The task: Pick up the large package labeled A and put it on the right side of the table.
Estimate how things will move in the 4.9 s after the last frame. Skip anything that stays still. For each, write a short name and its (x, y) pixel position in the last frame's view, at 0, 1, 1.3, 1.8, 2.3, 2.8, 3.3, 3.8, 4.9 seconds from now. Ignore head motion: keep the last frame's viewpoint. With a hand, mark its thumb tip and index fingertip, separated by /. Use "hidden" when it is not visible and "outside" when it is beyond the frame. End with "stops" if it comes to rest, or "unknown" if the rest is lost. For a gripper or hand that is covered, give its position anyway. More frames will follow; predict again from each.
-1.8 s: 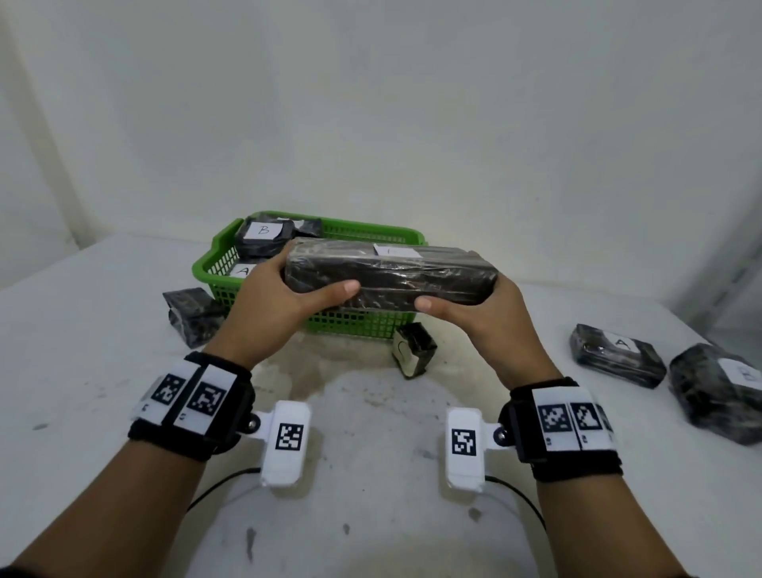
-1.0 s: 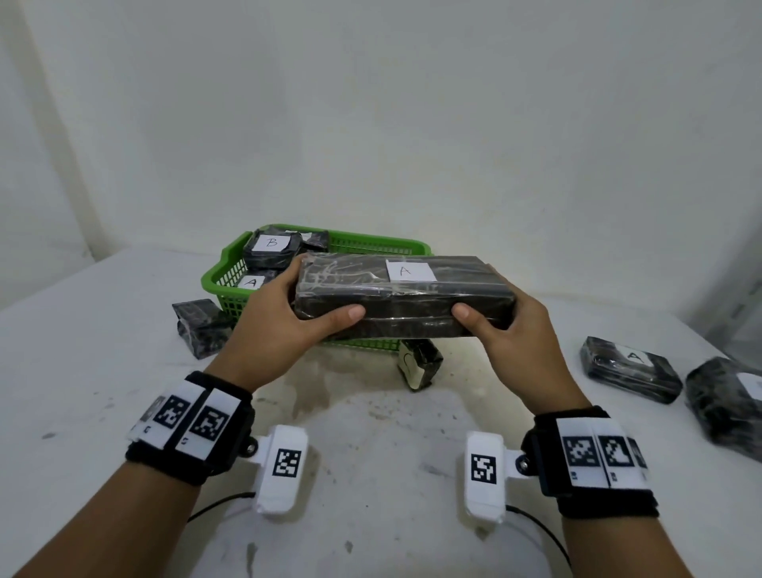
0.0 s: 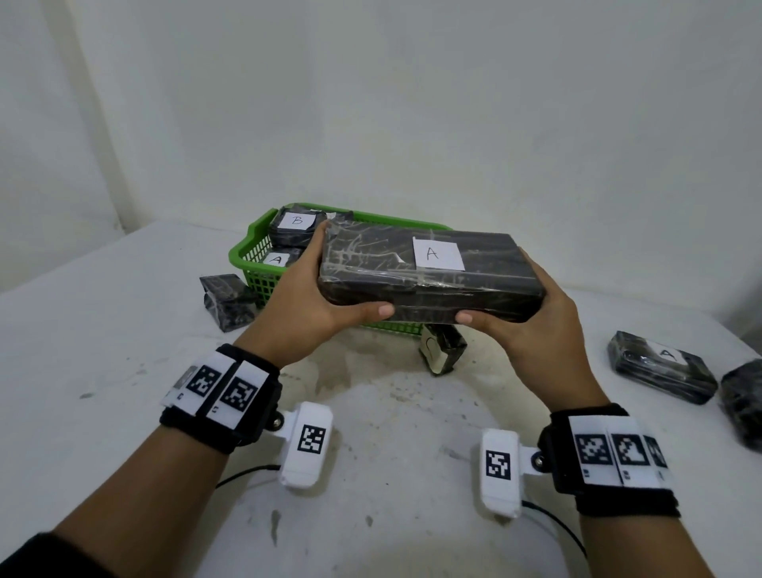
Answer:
large black wrapped package labeled A: (430, 273) (453, 291) (440, 292) (444, 297) (427, 296) (424, 309) (425, 300) (436, 304) (443, 289)
left hand: (390, 312)/(347, 216) (407, 282)/(376, 245) (383, 271)/(370, 254) (407, 316)/(373, 254) (368, 254)/(366, 252) (373, 270)/(374, 265) (372, 293)/(365, 260) (395, 334)/(369, 250) (394, 312)/(371, 233)
right hand: (459, 313)/(495, 251) (506, 274)/(503, 264) (473, 301)/(483, 273) (476, 285)/(494, 269) (492, 276)/(486, 268) (456, 308)/(466, 282) (467, 333)/(479, 273) (465, 332)/(478, 282) (518, 279)/(485, 283)

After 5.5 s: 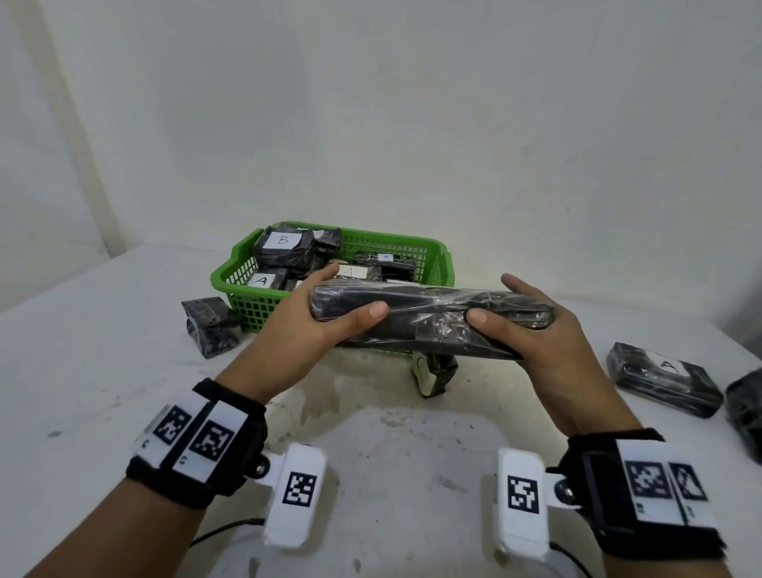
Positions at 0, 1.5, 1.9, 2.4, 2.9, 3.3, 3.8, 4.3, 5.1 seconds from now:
large black wrapped package labeled A: (431, 318) (441, 316) (438, 330) (423, 331) (425, 326) (426, 326) (426, 330) (407, 269) (474, 257)
left hand: (380, 314)/(349, 259) (383, 348)/(354, 228) (383, 308)/(374, 277) (384, 310)/(364, 284) (387, 340)/(357, 276) (398, 338)/(367, 284) (357, 278)/(368, 281) (317, 253)/(331, 245) (426, 255)/(398, 220)
right hand: (475, 328)/(499, 277) (504, 303)/(476, 309) (497, 305)/(479, 304) (451, 355)/(477, 299) (459, 361)/(485, 295) (464, 337)/(484, 291) (493, 290)/(491, 291) (545, 263)/(473, 282) (576, 257)/(527, 236)

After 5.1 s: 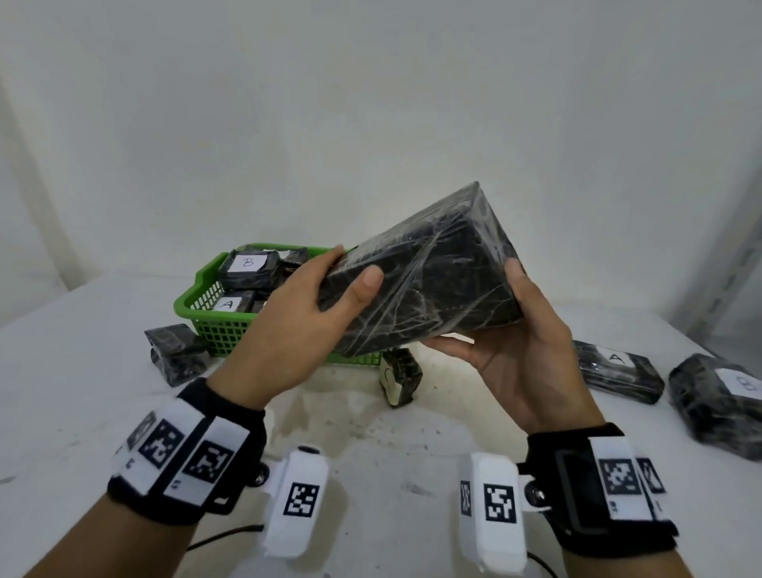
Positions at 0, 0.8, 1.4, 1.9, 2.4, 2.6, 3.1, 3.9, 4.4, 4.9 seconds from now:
large black wrapped package labeled A: (419, 272) (436, 288) (386, 284) (387, 285) (392, 294) (390, 292) (395, 296) (415, 258) (425, 232) (431, 271)
left hand: (371, 274)/(352, 240) (393, 281)/(384, 230) (362, 280)/(355, 246) (360, 291)/(358, 249) (367, 295)/(364, 247) (365, 296)/(361, 249) (376, 308)/(370, 262) (407, 293)/(346, 205) (382, 288)/(372, 191) (406, 269)/(391, 223)
right hand: (508, 268)/(465, 250) (440, 288)/(443, 241) (389, 298)/(407, 239) (388, 286)/(400, 233) (410, 296)/(411, 244) (393, 325)/(409, 246) (415, 294)/(403, 246) (436, 257)/(452, 213) (500, 213)/(455, 216) (432, 284)/(425, 234)

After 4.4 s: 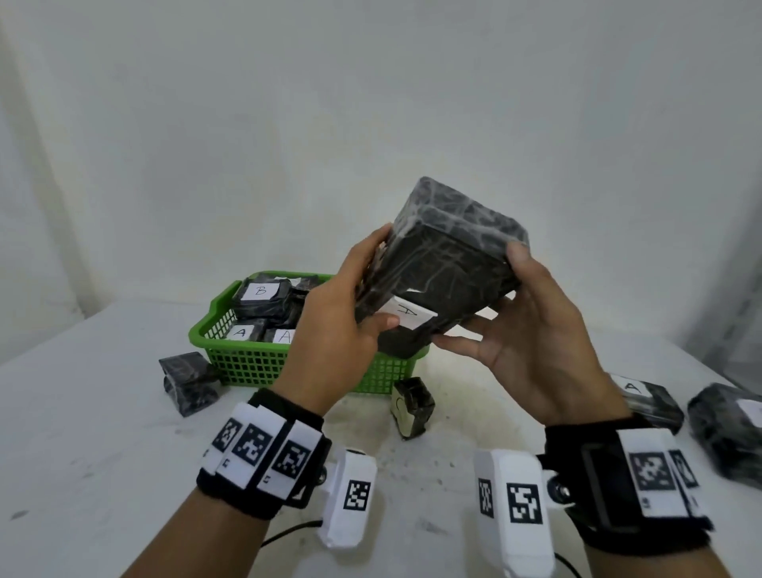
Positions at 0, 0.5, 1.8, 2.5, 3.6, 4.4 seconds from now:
large black wrapped package labeled A: (438, 266) (446, 305) (445, 321) (436, 322) (425, 288) (645, 426)
left hand: (395, 319)/(386, 227) (421, 304)/(404, 257) (424, 324)/(387, 265) (405, 316)/(392, 278) (345, 264)/(394, 260) (577, 365)/(555, 405)
right hand: (512, 250)/(468, 252) (447, 319)/(437, 267) (444, 324)/(456, 262) (440, 338)/(455, 268) (461, 318)/(480, 245) (716, 388)/(714, 410)

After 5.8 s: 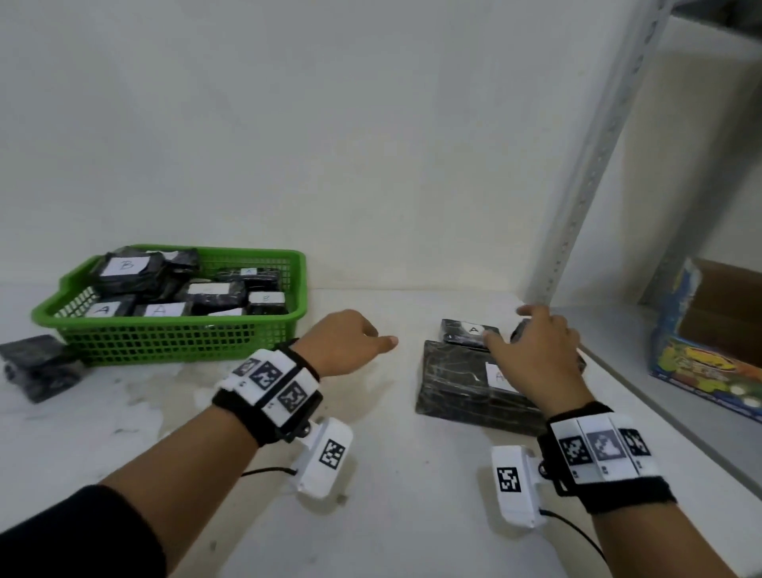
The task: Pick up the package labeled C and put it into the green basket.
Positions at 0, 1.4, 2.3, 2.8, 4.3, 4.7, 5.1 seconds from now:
small black wrapped package labeled C: hidden (229, 348) (218, 342) (212, 331) (216, 328) (209, 334) (213, 336)
left hand: (397, 336)/(375, 351) (239, 380)/(232, 317) (219, 366)/(206, 329) (216, 355)/(201, 321) (214, 370)/(207, 299) (207, 348)/(203, 316) (206, 353)/(202, 319)
right hand: (484, 332)/(518, 313) (246, 343)/(236, 352) (227, 345)/(225, 336) (225, 334)/(220, 334) (219, 340)/(234, 308) (215, 328)/(220, 319) (235, 339)/(229, 324)

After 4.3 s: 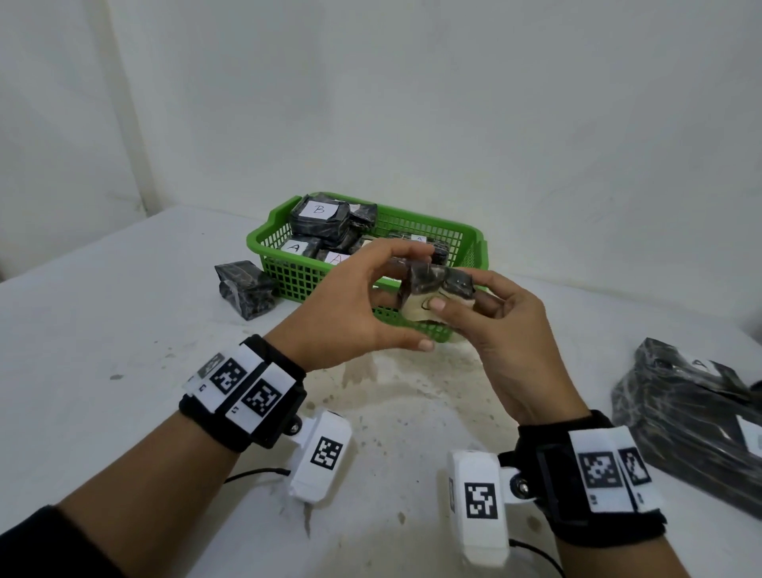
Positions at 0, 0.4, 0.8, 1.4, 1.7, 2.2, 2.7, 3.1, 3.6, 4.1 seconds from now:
small black wrapped package labeled C: (436, 293) (430, 298) (428, 301) (430, 306) (432, 304) (434, 312) (434, 313) (431, 300) stops
left hand: (430, 338)/(428, 259) (420, 311)/(423, 276) (418, 316)/(422, 279) (422, 321)/(425, 286) (430, 328)/(427, 268) (426, 325)/(432, 282) (427, 334)/(432, 279) (415, 314)/(417, 277) (414, 321)/(426, 283) (414, 320)/(425, 284)
right hand: (435, 306)/(448, 274) (443, 294)/(431, 283) (446, 308)/(436, 290) (445, 311)/(434, 303) (439, 311)/(446, 281) (444, 305)/(432, 291) (443, 311)/(437, 292) (453, 299)/(441, 285) (448, 309)/(435, 297) (443, 312)/(443, 288)

